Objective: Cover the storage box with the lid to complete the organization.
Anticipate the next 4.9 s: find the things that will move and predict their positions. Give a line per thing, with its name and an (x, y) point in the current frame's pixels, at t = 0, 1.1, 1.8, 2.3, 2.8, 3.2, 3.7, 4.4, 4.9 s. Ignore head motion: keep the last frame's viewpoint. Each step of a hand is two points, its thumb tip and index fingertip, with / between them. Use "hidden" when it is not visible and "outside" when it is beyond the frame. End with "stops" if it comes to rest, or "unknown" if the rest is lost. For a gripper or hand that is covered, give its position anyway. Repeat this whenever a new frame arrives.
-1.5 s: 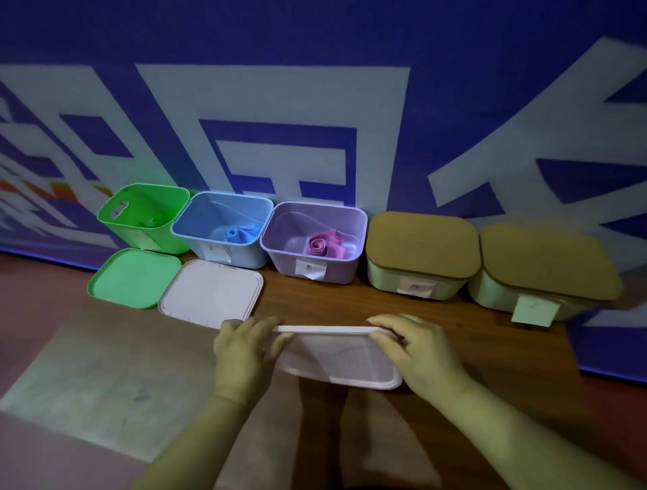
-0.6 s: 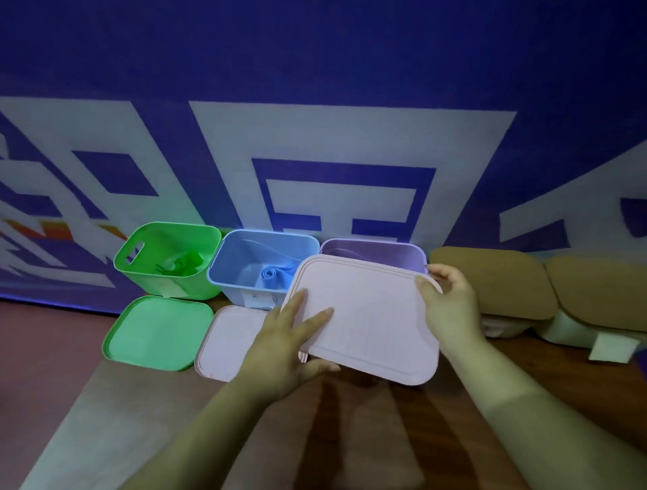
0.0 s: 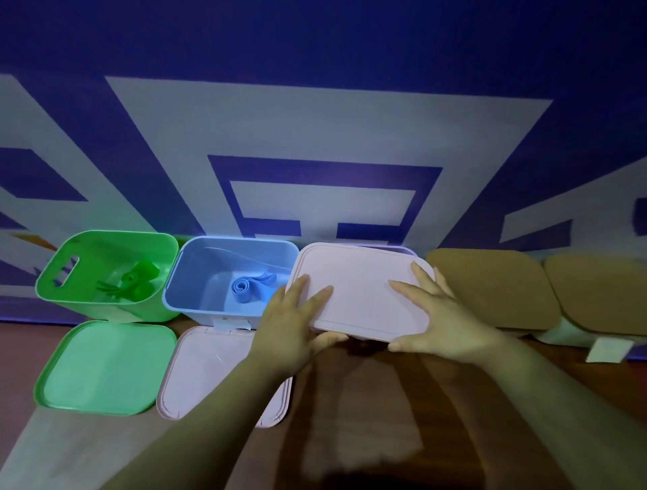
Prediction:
left hand: (342, 332)/(326, 284) (340, 308)/(333, 282) (346, 298)/(332, 260) (348, 302)/(337, 257) (349, 302)/(338, 258) (320, 316)/(312, 273) (253, 436)/(228, 382) (189, 448)/(179, 400) (182, 445)/(183, 395)
right hand: (390, 345)/(392, 279) (397, 325)/(393, 264) (396, 318)/(394, 264) (390, 322)/(388, 262) (388, 323)/(388, 260) (382, 330)/(388, 275) (334, 415)/(334, 349) (251, 444)/(264, 382) (249, 429)/(262, 374)

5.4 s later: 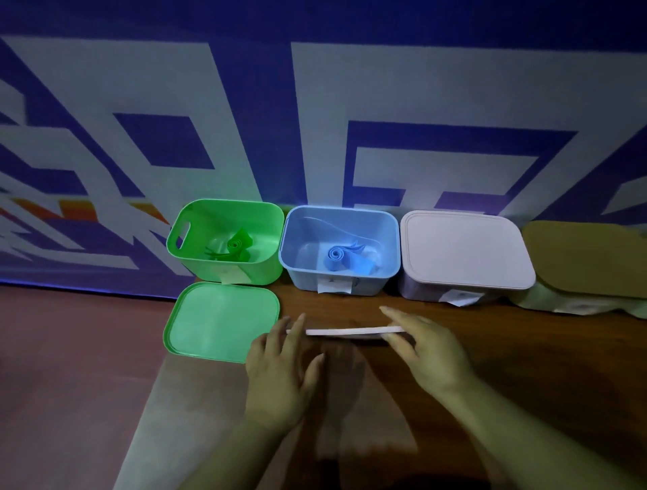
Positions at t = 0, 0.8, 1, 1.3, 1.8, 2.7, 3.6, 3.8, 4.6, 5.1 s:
pale pink plastic lid: (344, 332) (345, 279) (342, 260) (341, 244) stops
green plastic lid: (222, 321) (222, 321) (222, 321) (222, 321) (222, 321) (222, 321) (222, 321) (222, 321) (229, 322) (255, 338)
left hand: (319, 356)/(301, 318) (326, 333)/(313, 261) (323, 307)/(311, 249) (329, 281)/(313, 235) (333, 273)/(317, 230) (334, 265)/(322, 223) (330, 264)/(321, 217) (297, 283)/(283, 239) (210, 353)/(196, 319) (226, 380)/(218, 345)
right hand: (386, 336)/(384, 308) (394, 223)/(402, 210) (386, 215)/(397, 198) (362, 256)/(376, 208) (367, 276)/(371, 217) (368, 273)/(371, 218) (359, 258)/(369, 216) (343, 274)/(350, 236) (247, 365)/(251, 320) (280, 375)/(280, 338)

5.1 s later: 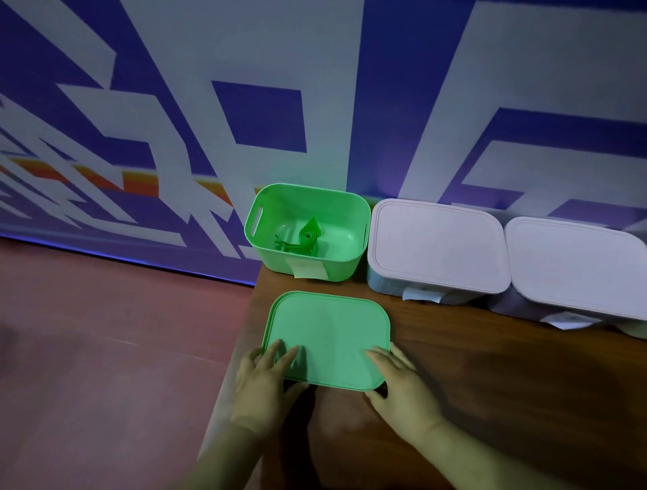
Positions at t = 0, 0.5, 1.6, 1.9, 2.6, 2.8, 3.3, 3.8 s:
green plastic lid: (328, 339) (402, 402) (414, 403) (356, 379) (288, 250) (297, 226) (305, 216) (305, 220)
left hand: (305, 384)/(295, 345) (353, 417)/(333, 421) (377, 426)/(332, 375) (299, 364)/(256, 316) (265, 302)/(263, 238) (276, 269)/(277, 214) (288, 253)/(289, 205) (286, 242)/(287, 208)
right hand: (365, 387)/(364, 346) (405, 428)/(394, 394) (462, 413)/(451, 362) (400, 340)/(415, 288) (341, 239)/(344, 214) (326, 247)/(336, 204) (326, 262)/(337, 206) (328, 256)/(338, 211)

